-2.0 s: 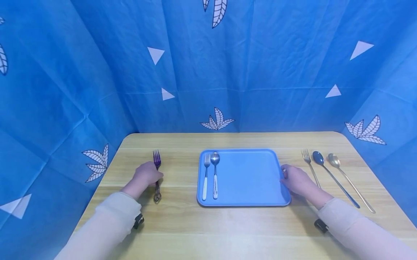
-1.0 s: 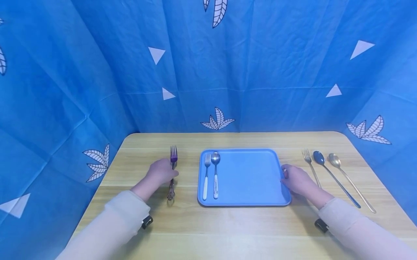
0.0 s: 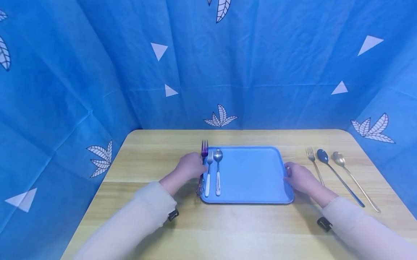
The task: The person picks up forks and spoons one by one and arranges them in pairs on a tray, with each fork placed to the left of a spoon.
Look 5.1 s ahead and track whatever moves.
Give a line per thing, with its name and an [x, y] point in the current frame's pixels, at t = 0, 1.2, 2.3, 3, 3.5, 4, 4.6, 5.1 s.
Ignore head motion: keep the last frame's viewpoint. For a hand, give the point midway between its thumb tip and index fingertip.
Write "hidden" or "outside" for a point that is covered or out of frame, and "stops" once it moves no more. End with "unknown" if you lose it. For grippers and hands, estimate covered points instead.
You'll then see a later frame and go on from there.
purple ornate fork: [203, 168] [224, 168] [235, 172] [238, 174] stops
left hand: [201, 170] [223, 169] [235, 174] [239, 176] stops

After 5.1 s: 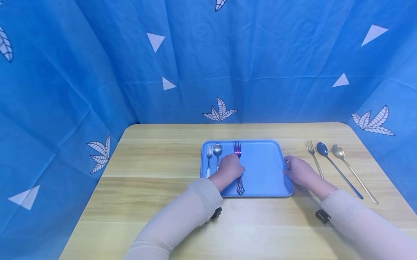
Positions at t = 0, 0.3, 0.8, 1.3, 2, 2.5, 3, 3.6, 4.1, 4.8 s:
left hand: [239, 170] [239, 170] [239, 170] [236, 169] [232, 162] [218, 160] [204, 161] [197, 164] [198, 167] [199, 170]

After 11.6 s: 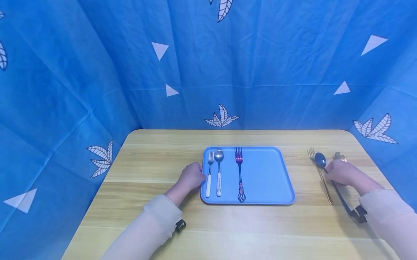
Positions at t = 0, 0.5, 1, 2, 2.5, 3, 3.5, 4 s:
dark blue long spoon: hidden [328, 180] [323, 178] [304, 174] [295, 173] [287, 171] [276, 170] [267, 171]

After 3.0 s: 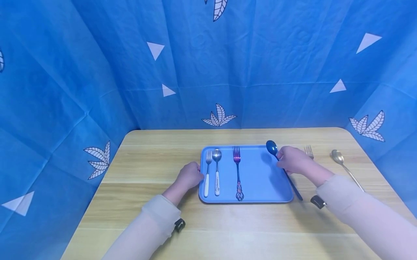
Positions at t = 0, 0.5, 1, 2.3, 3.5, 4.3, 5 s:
dark blue long spoon: [284, 169] [273, 169] [264, 169] [254, 172] [250, 172] stops
right hand: [277, 162] [266, 162] [257, 162] [249, 168] [247, 165] [246, 170] [245, 170]

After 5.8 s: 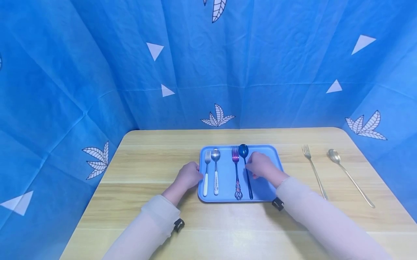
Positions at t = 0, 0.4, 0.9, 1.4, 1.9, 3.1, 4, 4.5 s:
right hand: [245, 166] [249, 165] [265, 164] [283, 165] [297, 165] [313, 165] [311, 168] unknown

